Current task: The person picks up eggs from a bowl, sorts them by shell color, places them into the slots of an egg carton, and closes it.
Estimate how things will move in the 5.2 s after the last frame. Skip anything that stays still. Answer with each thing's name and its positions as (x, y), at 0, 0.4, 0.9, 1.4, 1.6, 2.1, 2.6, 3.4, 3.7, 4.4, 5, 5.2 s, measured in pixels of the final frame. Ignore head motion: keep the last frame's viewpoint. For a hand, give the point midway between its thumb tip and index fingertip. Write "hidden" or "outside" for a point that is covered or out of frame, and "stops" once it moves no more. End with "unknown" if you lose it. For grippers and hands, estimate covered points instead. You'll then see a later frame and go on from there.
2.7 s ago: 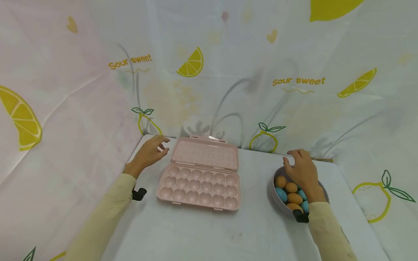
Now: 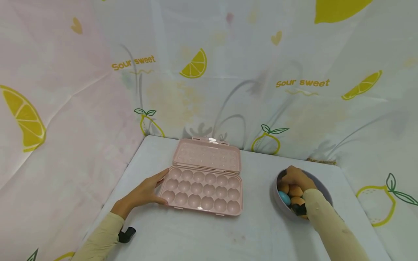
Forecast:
brown egg: (283, 187) (285, 184) (287, 179) (284, 165) (274, 158) (249, 155) (219, 155) (179, 168) (175, 170) (175, 173) stops
right hand: (284, 185) (283, 185) (283, 181) (279, 164) (270, 158) (245, 155) (214, 155) (173, 169) (170, 171) (169, 173) (171, 172) (177, 170)

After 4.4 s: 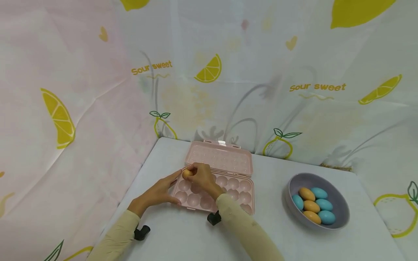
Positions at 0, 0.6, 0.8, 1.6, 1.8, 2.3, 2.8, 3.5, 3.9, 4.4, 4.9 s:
brown egg: (306, 194) (306, 194) (306, 194) (306, 194) (306, 194) (306, 194) (306, 194) (307, 192) (306, 192) (306, 180) (293, 168)
right hand: (182, 174) (184, 173) (190, 171) (250, 162) (264, 164) (297, 173) (300, 188) (303, 195) (303, 195) (299, 179) (287, 166)

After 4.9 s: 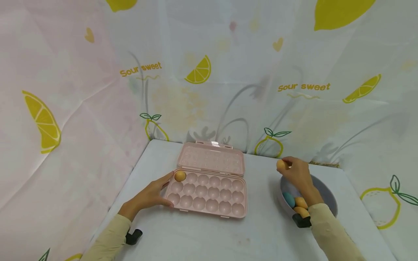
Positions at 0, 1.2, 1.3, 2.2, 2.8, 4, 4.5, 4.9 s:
brown egg: (282, 166) (221, 162) (216, 163) (193, 174) (191, 177) stops
right hand: (277, 165) (217, 160) (211, 161) (187, 174) (186, 177) (191, 174) (210, 165) (238, 165)

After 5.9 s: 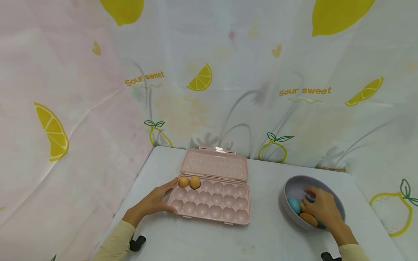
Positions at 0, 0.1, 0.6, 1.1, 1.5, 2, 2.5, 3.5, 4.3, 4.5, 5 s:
brown egg: (305, 207) (305, 207) (306, 206) (304, 205) (304, 205) (305, 197) (297, 184) (256, 171) (225, 176) (218, 178) (209, 181)
right hand: (301, 197) (302, 200) (303, 204) (302, 204) (301, 204) (303, 198) (294, 184) (252, 171) (220, 177) (214, 180) (205, 182)

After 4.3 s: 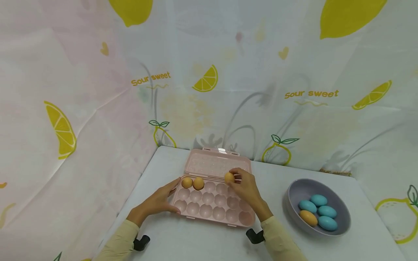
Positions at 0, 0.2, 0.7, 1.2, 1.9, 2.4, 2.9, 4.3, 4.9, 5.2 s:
brown egg: (229, 178) (222, 180) (213, 182) (209, 186) stops
right hand: (225, 179) (218, 181) (209, 183) (208, 185) (213, 183) (234, 180) (258, 180) (306, 217) stops

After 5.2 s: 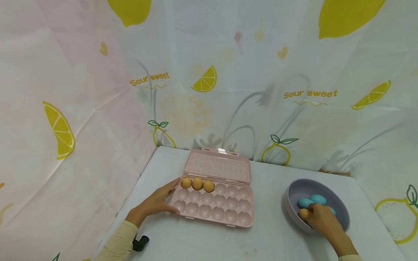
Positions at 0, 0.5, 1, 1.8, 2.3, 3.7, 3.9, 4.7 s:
brown egg: (305, 215) (305, 208) (301, 194) (270, 179) (250, 177) (222, 187) stops
right hand: (306, 217) (304, 208) (297, 192) (267, 179) (246, 177) (219, 187) stops

